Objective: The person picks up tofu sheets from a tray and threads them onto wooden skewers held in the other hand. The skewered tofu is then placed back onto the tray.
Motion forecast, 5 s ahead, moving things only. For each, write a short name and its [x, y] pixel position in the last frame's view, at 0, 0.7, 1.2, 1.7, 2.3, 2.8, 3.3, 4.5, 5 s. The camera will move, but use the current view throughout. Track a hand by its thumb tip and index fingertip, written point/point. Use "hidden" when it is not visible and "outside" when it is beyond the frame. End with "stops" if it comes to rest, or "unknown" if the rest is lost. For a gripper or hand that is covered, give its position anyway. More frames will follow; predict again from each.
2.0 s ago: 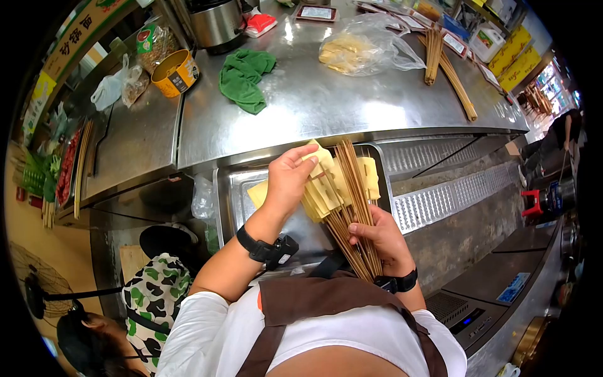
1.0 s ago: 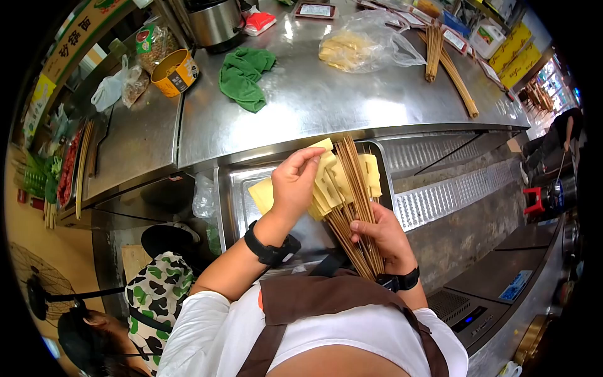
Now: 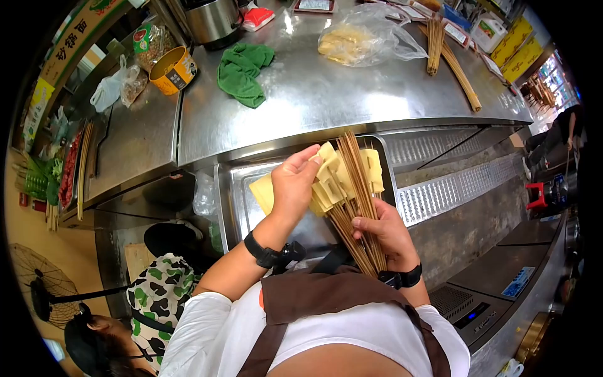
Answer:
yellow tofu sheet: [326, 159] [331, 171] [332, 172] [332, 172] hidden hidden hidden hidden hidden
yellow tofu sheet: [263, 192] [263, 192] [263, 192] [263, 192] [263, 192] [263, 192] [263, 192] [284, 204] [281, 201]
left hand: [320, 156]/[320, 148] [338, 190]/[321, 161] [340, 187]/[312, 149] [336, 181]/[327, 154] [337, 165]/[333, 163] [336, 162]/[333, 163] [264, 198]/[267, 191] [267, 200]/[269, 198] [271, 189]/[271, 188]

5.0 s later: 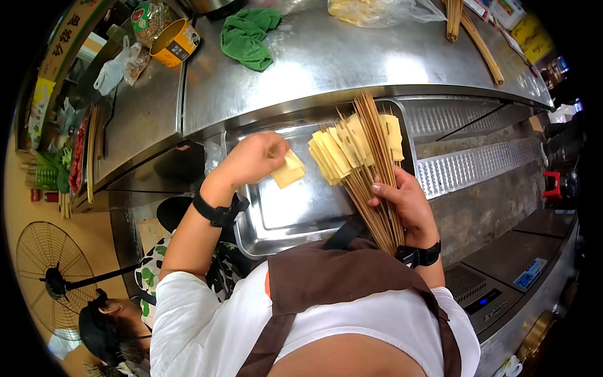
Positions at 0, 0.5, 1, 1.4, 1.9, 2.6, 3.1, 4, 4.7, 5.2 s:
yellow tofu sheet: [286, 165] [310, 119] [317, 97] [325, 107] [329, 111] [328, 110] [334, 116] [343, 132] [346, 136] [343, 139]
left hand: [282, 155]/[281, 154] [306, 117]/[312, 111] [315, 97]/[317, 91] [323, 112]/[321, 101] [326, 114]/[329, 101] [323, 111]/[324, 101] [325, 117]/[323, 103] [352, 156]/[335, 128] [349, 140]/[344, 134] [344, 142]/[325, 126]

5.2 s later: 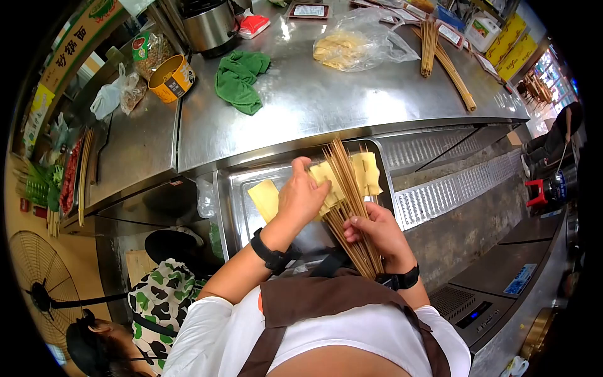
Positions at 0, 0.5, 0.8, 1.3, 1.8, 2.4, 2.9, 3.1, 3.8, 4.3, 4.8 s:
yellow tofu sheet: [265, 199] [265, 199] [265, 199] [276, 205] [275, 205] [274, 169] [293, 159] [291, 156] [291, 154] [294, 158] [300, 169]
left hand: [326, 181]/[309, 167] [326, 171]/[325, 173] [268, 199]/[270, 189] [263, 206]/[266, 203] [261, 206]/[261, 203] [259, 161]/[267, 160] [293, 154]/[293, 148] [293, 152]/[295, 146] [303, 158]/[301, 150] [302, 158]/[285, 136] [303, 162]/[304, 153]

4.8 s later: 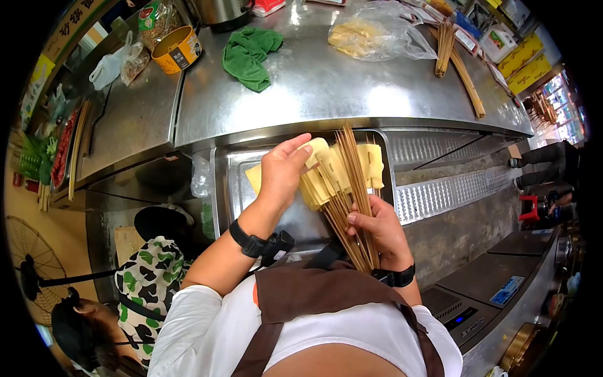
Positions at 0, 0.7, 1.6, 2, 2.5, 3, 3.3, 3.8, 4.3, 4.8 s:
yellow tofu sheet: [316, 152] [313, 145] [319, 154] [320, 157] [326, 164] [327, 168] [328, 170] hidden hidden hidden
left hand: [310, 146]/[311, 136] [304, 141]/[304, 131] [310, 149]/[310, 139] [321, 169]/[303, 144] [331, 189]/[317, 162] [328, 177]/[319, 160] [329, 168]/[323, 159] [320, 166]/[314, 156] [334, 159]/[332, 159] [269, 186]/[271, 176]

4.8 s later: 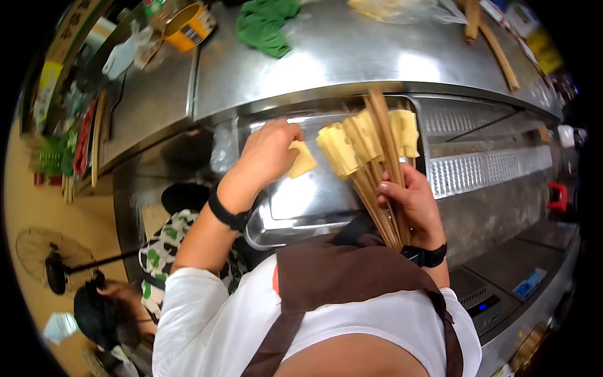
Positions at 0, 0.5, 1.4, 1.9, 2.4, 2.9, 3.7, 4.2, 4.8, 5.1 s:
yellow tofu sheet: [301, 160] [299, 155] [327, 95] [337, 91] [335, 94] [346, 117] [344, 103] [348, 112] [350, 119] [354, 124]
left hand: [293, 150]/[295, 140] [288, 155]/[290, 152] [321, 89]/[329, 84] [333, 89]/[339, 85] [338, 99]/[332, 79] [345, 111]/[347, 101] [340, 107]/[342, 96] [342, 103]/[343, 95] [355, 133]/[338, 106] [363, 146]/[343, 113]

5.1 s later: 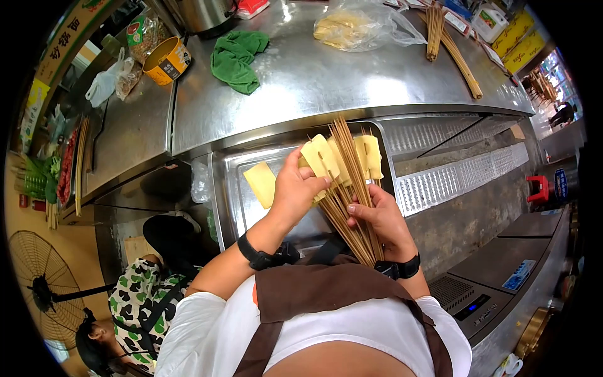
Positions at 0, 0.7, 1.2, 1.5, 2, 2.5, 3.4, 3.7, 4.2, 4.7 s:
bundle of wooden skewers: [354, 184] [354, 185] [352, 186] [356, 183] [351, 184] [351, 187] [350, 191] [346, 194] [339, 190] [344, 188]
yellow tofu sheet: [261, 184] [261, 184] [261, 184] [261, 184] [261, 184] [261, 184] [247, 197] [233, 204] [227, 206] [223, 192]
left hand: [329, 179]/[310, 148] [330, 170]/[304, 134] [331, 165]/[323, 145] [326, 169]/[320, 155] [330, 150]/[325, 150] [287, 175]/[283, 167] [262, 190]/[262, 191] [260, 191]/[260, 190] [261, 190]/[264, 183] [259, 183]/[258, 182]

